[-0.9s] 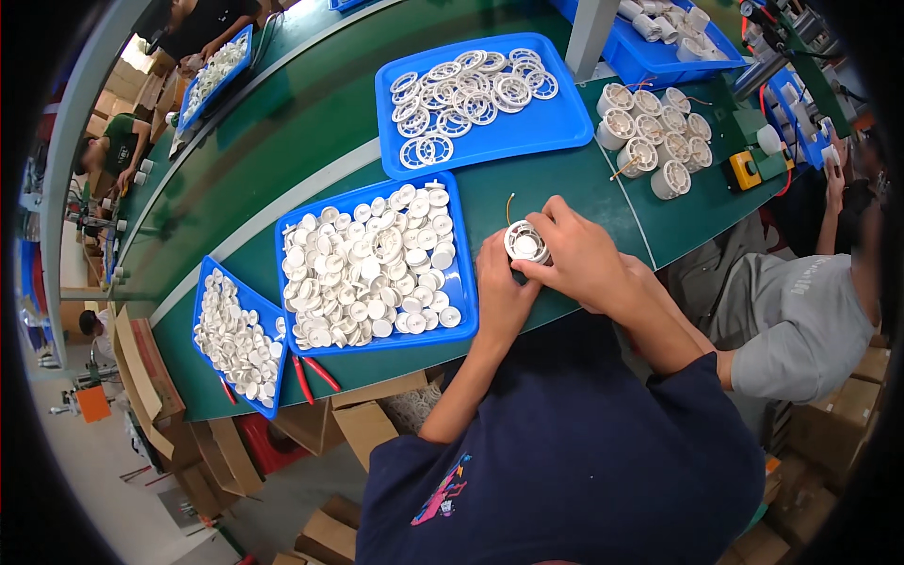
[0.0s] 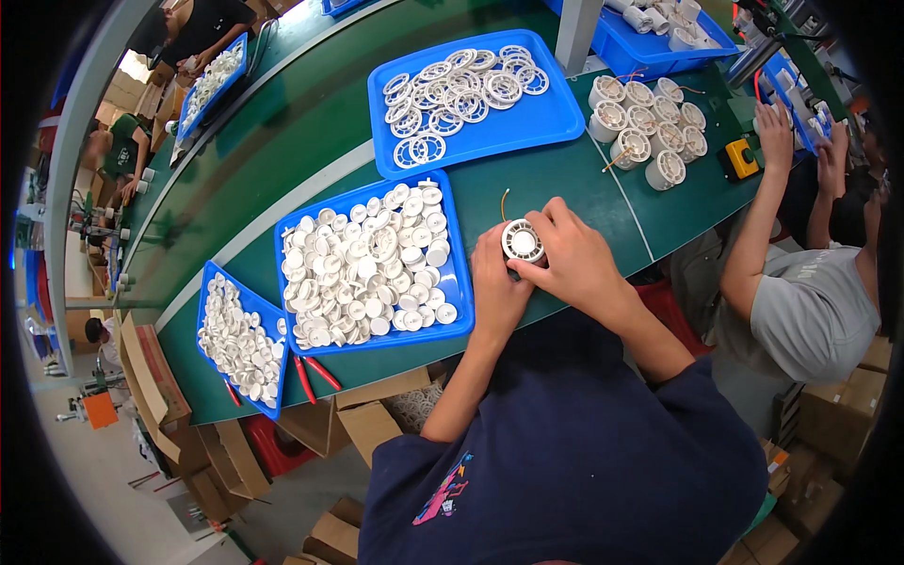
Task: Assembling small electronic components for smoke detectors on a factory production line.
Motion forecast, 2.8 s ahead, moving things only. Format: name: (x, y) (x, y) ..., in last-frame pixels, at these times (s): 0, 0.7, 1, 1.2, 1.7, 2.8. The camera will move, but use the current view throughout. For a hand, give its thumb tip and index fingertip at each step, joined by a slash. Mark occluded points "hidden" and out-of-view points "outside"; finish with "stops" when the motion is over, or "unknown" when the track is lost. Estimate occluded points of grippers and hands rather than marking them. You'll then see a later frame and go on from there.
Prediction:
white round detector housing with slotted ring and wire: (523, 242) (523, 241) (521, 242) (521, 242) (594, 224) (601, 218)
right hand: (517, 266)/(533, 231) (514, 261)/(531, 222) (514, 264)/(530, 224) (514, 264)/(530, 224) (602, 211)/(605, 196) (600, 226)/(624, 182)

